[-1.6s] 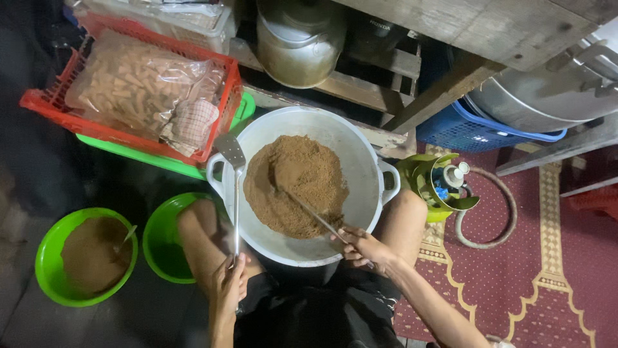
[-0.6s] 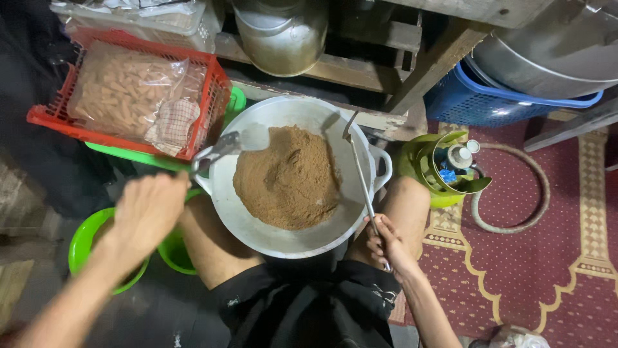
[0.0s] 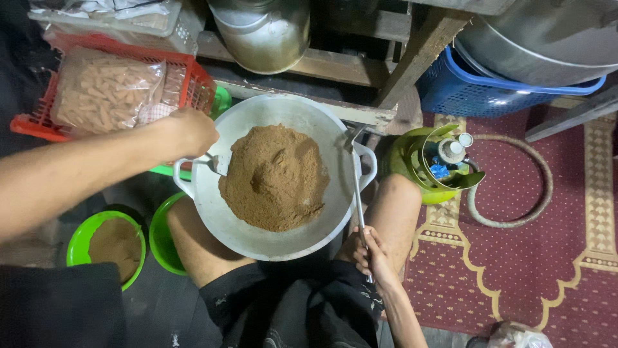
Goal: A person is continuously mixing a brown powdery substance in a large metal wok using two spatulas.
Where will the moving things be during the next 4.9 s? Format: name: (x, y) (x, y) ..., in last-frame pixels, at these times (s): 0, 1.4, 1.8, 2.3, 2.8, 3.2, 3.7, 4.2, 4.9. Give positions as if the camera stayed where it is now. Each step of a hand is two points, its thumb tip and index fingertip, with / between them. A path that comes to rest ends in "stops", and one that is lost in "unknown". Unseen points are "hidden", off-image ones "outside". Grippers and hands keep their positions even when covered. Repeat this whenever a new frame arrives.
slotted metal spatula: (210, 160) (276, 190) (233, 181) (214, 195) (199, 194) (201, 185) (214, 181) (201, 187) (201, 179)
solid metal spatula: (358, 193) (359, 165) (356, 170) (341, 168) (297, 216) (283, 202) (331, 188) (315, 203) (299, 195)
left hand: (193, 142)/(194, 143) (258, 213)/(256, 231) (215, 229)/(221, 230) (197, 244)/(211, 243) (190, 247)/(203, 248) (192, 243)/(206, 242) (197, 237)/(218, 240) (190, 245)/(209, 246) (184, 240)/(204, 239)
right hand: (364, 232)/(356, 231) (376, 217)/(369, 221) (399, 194)/(403, 187) (359, 150)/(365, 150) (331, 217)/(322, 208) (308, 226)/(308, 224) (375, 190)/(367, 181) (345, 200)/(342, 199) (328, 231)/(319, 227)

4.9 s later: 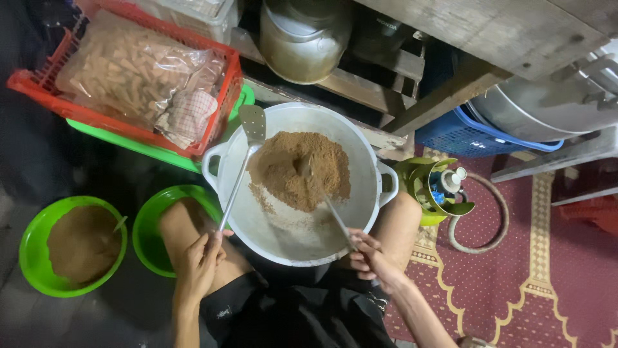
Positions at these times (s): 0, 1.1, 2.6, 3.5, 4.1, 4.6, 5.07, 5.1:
slotted metal spatula: (241, 174) (260, 206) (241, 181) (253, 206) (236, 178) (234, 168) (238, 196) (239, 197)
solid metal spatula: (328, 203) (340, 192) (341, 185) (344, 210) (359, 183) (345, 187) (330, 187) (333, 187)
left hand: (218, 235)/(234, 237) (233, 239)/(221, 247) (207, 218)/(205, 211) (221, 214)/(215, 228) (208, 218)/(195, 216) (206, 193)/(203, 203) (207, 208)/(198, 219) (207, 209)/(197, 221)
right hand: (355, 241)/(345, 236) (376, 228)/(359, 202) (377, 225)/(367, 206) (370, 231)/(361, 223) (394, 223)/(382, 204) (366, 205)/(364, 207) (374, 226)/(366, 216) (377, 226)/(369, 217)

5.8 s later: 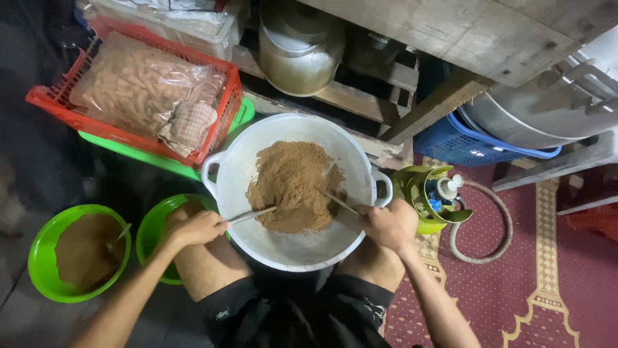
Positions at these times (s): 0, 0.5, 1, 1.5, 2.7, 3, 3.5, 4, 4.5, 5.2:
slotted metal spatula: (257, 214) (253, 192) (241, 174) (242, 187) (234, 189) (237, 187) (248, 185) (241, 154) (254, 169) (277, 215)
solid metal spatula: (335, 199) (356, 181) (345, 211) (320, 214) (330, 219) (300, 221) (339, 201) (333, 191) (337, 190) (355, 176)
left hand: (226, 225)/(222, 237) (225, 225)/(218, 226) (224, 225)/(224, 229) (228, 237)/(237, 246) (225, 245)/(234, 253) (223, 244)/(231, 252) (211, 227)/(207, 236) (212, 159)/(213, 162) (242, 159)/(234, 158) (258, 223)/(249, 237)
right hand: (356, 226)/(358, 221) (391, 218)/(387, 209) (372, 222)/(369, 215) (349, 237)/(338, 233) (351, 223)/(345, 221) (326, 247)/(316, 246) (363, 239)/(349, 235) (360, 236)/(350, 229) (358, 235)/(358, 239) (373, 220)/(364, 218)

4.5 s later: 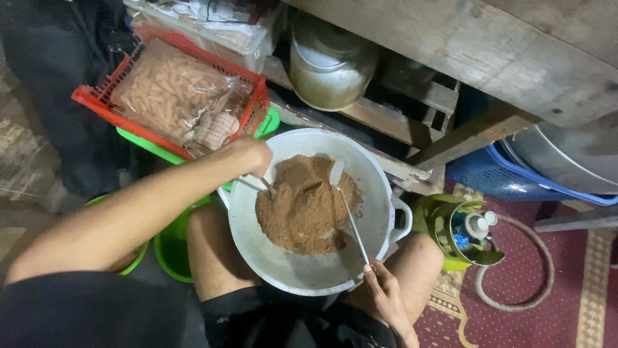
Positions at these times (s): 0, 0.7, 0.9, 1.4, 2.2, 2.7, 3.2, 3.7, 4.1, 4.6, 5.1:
slotted metal spatula: (267, 184) (286, 233) (291, 225) (273, 208) (256, 207) (246, 204) (236, 183) (261, 198) (254, 201) (262, 199) (295, 215)
solid metal spatula: (350, 216) (369, 204) (372, 199) (390, 198) (352, 224) (378, 214) (368, 229) (349, 232) (369, 220) (359, 214) (309, 211)
left hand: (256, 173)/(249, 171) (266, 238)/(255, 252) (267, 237)/(255, 255) (248, 238)/(243, 261) (238, 250)/(245, 270) (222, 259)/(226, 269) (204, 215)/(207, 207) (227, 205)/(220, 219) (222, 240)/(213, 239) (234, 248)/(235, 245) (270, 248)/(267, 241)
right hand: (366, 267)/(366, 271) (382, 254)/(374, 250) (389, 254)/(379, 244) (433, 239)/(423, 225) (401, 261)/(380, 239) (413, 260)/(411, 243) (405, 246)/(408, 247) (373, 255)/(369, 247) (410, 269)/(401, 244) (380, 271)/(381, 255) (336, 268)/(333, 248)

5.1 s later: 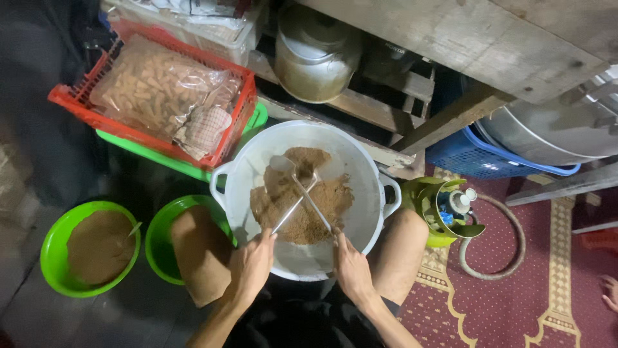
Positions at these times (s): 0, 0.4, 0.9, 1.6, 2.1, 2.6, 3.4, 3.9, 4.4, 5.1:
slotted metal spatula: (295, 204) (294, 204) (297, 198) (225, 139) (163, 120) (133, 122) (196, 105) (222, 101) stops
solid metal spatula: (309, 198) (312, 199) (323, 192) (323, 184) (252, 108) (209, 68) (308, 73) (327, 104) (326, 104) (299, 110)
red and white checkered cloth: (208, 128) (208, 128) (208, 128) (208, 128) (208, 128) (209, 127) (275, 148) (293, 173) (293, 174) (283, 177)
left hand: (273, 237)/(269, 231) (272, 237)/(268, 232) (270, 237)/(266, 237) (209, 197)/(211, 199) (159, 187)/(169, 186) (136, 190)/(148, 187) (176, 154)/(180, 156) (209, 135)/(206, 134) (213, 134)/(207, 130) (277, 187)/(267, 165)
right hand: (340, 250)/(336, 231) (342, 249)/(341, 225) (337, 244)/(337, 238) (329, 233)/(328, 243) (263, 163)/(264, 165) (222, 127)/(233, 114) (299, 142)/(305, 151) (317, 172)/(317, 172) (316, 174)/(317, 177) (299, 179)/(305, 188)

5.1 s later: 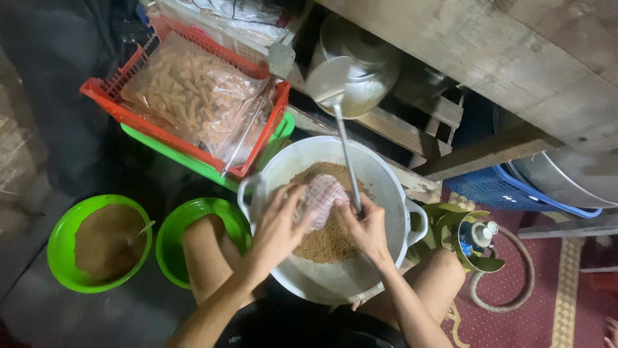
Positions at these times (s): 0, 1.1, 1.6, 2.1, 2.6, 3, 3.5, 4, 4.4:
solid metal spatula: (343, 133) (355, 167) (380, 214) (375, 212) (388, 207) (391, 191) (397, 205) (400, 203) (358, 263)
red and white checkered cloth: (320, 200) (241, 197) (245, 195) (236, 197) (249, 196) stops
left hand: (313, 211)/(303, 186) (255, 190)/(245, 190) (247, 186)/(243, 188) (239, 202)/(221, 190) (243, 187)/(238, 188) (258, 193)/(246, 189) stops
right hand: (336, 204)/(340, 213) (367, 223)/(364, 231) (405, 251)/(407, 239) (402, 251)/(401, 238) (422, 253)/(416, 237) (434, 203)/(429, 200) (420, 213)/(412, 209) (438, 204)/(452, 204) (392, 285)/(388, 291)

